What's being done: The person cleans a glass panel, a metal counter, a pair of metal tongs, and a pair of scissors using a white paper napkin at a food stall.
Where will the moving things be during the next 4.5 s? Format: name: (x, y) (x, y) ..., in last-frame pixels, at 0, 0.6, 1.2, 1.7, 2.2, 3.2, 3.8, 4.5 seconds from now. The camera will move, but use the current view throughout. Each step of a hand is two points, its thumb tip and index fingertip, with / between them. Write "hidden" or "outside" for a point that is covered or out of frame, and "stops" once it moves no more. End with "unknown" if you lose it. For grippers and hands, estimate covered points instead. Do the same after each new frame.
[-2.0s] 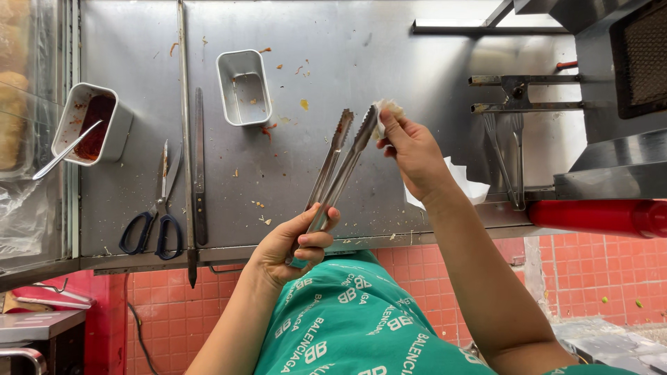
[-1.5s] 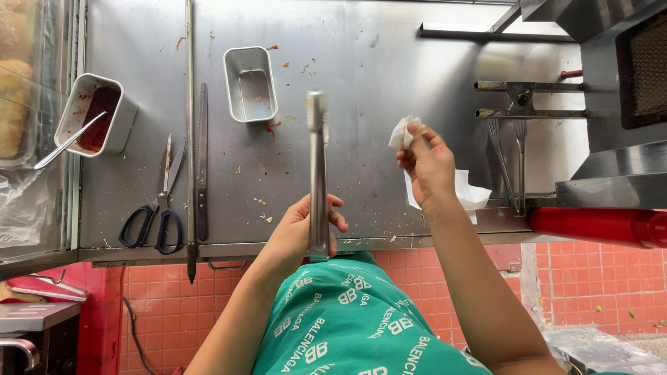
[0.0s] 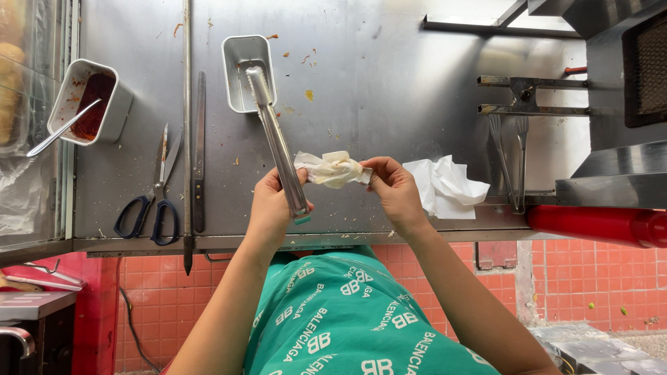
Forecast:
metal tongs: (278, 146) (296, 139) (289, 148) (321, 171) (331, 179) (347, 189) (310, 157) (338, 166)
crumpled stained paper napkin: (333, 170) (325, 185) (337, 171) (340, 162) (328, 156) (418, 100) (393, 137) (353, 134)
left hand: (303, 168)/(306, 176) (306, 175)/(313, 178) (300, 181)/(308, 171) (326, 206)/(339, 190) (327, 201)/(340, 206) (339, 208)/(348, 227) (308, 193)/(297, 183) (343, 198)/(324, 186)
right hand: (367, 172)/(361, 167) (359, 166)/(328, 167) (361, 165)/(352, 170) (346, 152)/(343, 153) (347, 165)/(337, 158) (422, 97)/(414, 110) (394, 143)/(401, 135) (355, 138)/(363, 135)

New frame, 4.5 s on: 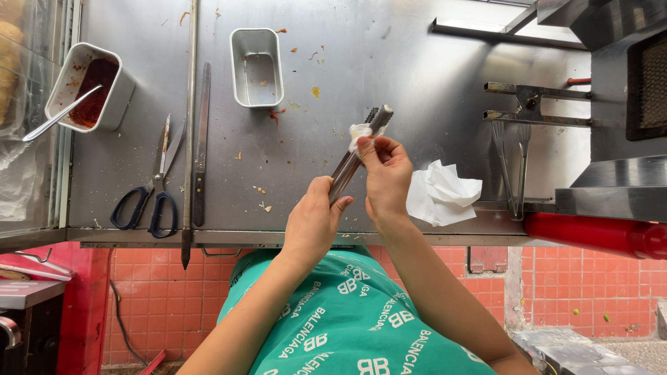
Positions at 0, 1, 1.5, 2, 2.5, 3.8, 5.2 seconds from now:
metal tongs: (348, 167) (363, 162) (297, 165) (287, 162) (453, 172) (508, 160) (508, 160)
crumpled stained paper napkin: (360, 134) (407, 112) (428, 114) (266, 137) stops
white paper napkin: (443, 194) (443, 194) (443, 194) (443, 194) (443, 194) (472, 191) (205, 200)
left hand: (350, 199)/(331, 186) (359, 195)/(339, 181) (289, 201)/(276, 180) (292, 184)/(296, 179) (389, 193)/(383, 169) (360, 203)/(365, 194) (249, 167)/(265, 161)
right hand: (365, 139)/(372, 136) (415, 96)/(420, 100) (440, 102)/(433, 104) (339, 153)/(332, 156) (463, 189)/(464, 186) (442, 191)/(456, 176) (282, 149)/(283, 153)

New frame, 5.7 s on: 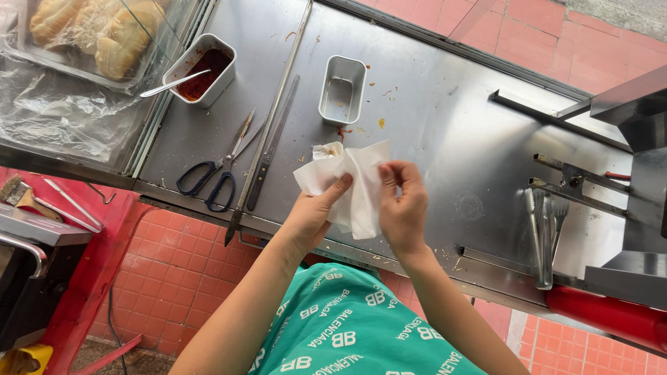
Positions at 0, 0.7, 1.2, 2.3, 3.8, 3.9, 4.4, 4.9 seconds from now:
white paper napkin: (346, 187) (348, 199) (354, 194) (366, 215) (319, 184) (306, 195) (268, 213) (334, 205)
empty rectangular metal container: (342, 90) (342, 90) (342, 90) (342, 90) (342, 90) (342, 90) (360, 92) (493, 214)
left hand: (346, 178)/(347, 170) (331, 178)/(349, 180) (346, 199)/(352, 183) (345, 217)/(344, 212) (328, 190)/(341, 187) (314, 189)/(325, 186) (266, 203)/(271, 199) (335, 195)/(336, 194)
right hand: (383, 167)/(383, 169) (357, 181)/(356, 176) (367, 178)/(386, 170) (380, 202)/(384, 200) (343, 200)/(330, 189) (350, 184)/(313, 195) (365, 118)/(370, 123) (502, 238)/(502, 241)

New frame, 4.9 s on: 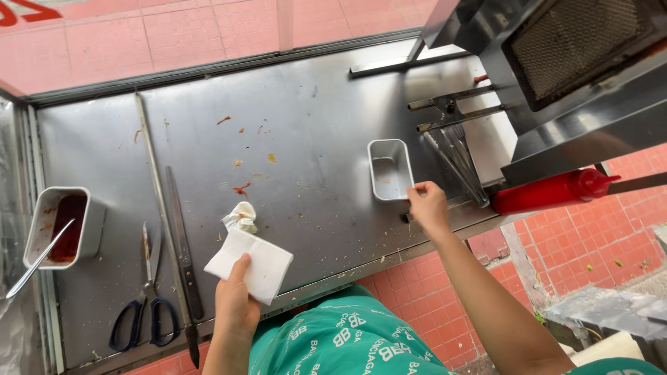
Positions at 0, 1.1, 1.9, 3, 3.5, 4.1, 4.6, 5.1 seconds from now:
white paper napkin: (250, 265) (276, 216) (276, 230) (259, 222) (264, 219) (330, 129) (262, 216) (261, 210)
scissors with dark blue handles: (148, 291) (151, 290) (146, 293) (283, 237) (287, 245) (277, 243) (267, 237) (260, 239)
left hand: (241, 258)/(246, 252) (145, 328)/(120, 332) (148, 330)/(137, 323) (284, 283)/(257, 263) (290, 254)/(283, 257) (278, 263)/(280, 267) (253, 241)/(266, 266) (253, 252)/(245, 269)
right hand: (407, 186)/(410, 188) (283, 216)/(279, 206) (280, 219)/(289, 217) (277, 214)/(271, 206) (282, 210)/(277, 208) (339, 127)/(339, 125) (286, 218)/(269, 225) (265, 208)/(255, 216)

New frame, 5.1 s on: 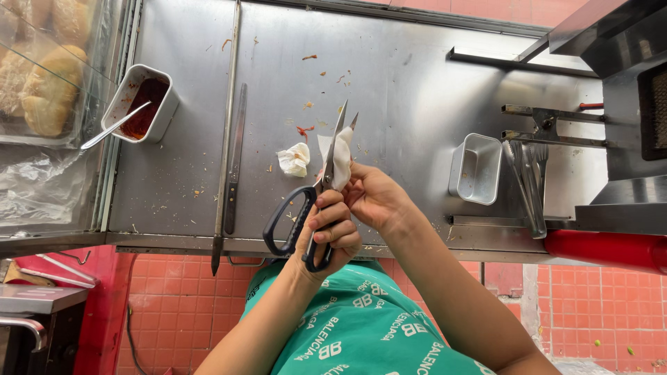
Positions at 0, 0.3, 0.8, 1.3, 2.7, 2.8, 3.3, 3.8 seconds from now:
white paper napkin: (339, 156) (369, 122) (378, 140) (374, 154) (363, 146) (337, 161) (367, 126) (350, 144)
scissors with dark blue handles: (323, 184) (336, 188) (329, 186) (331, 194) (343, 192) (347, 184) (344, 186) (337, 185)
left hand: (326, 192)/(316, 203) (335, 193)/(327, 211) (318, 183)/(328, 214) (330, 196)/(325, 223) (340, 187)/(340, 217) (340, 179)/(343, 211) (340, 186)/(336, 207) (335, 192)/(328, 208)
right hand: (344, 156)/(330, 160) (382, 122)/(379, 125) (390, 138)/(383, 132) (385, 154)/(377, 148) (377, 143)/(372, 135) (360, 157)/(349, 155) (383, 124)/(375, 123) (365, 142)/(357, 141)

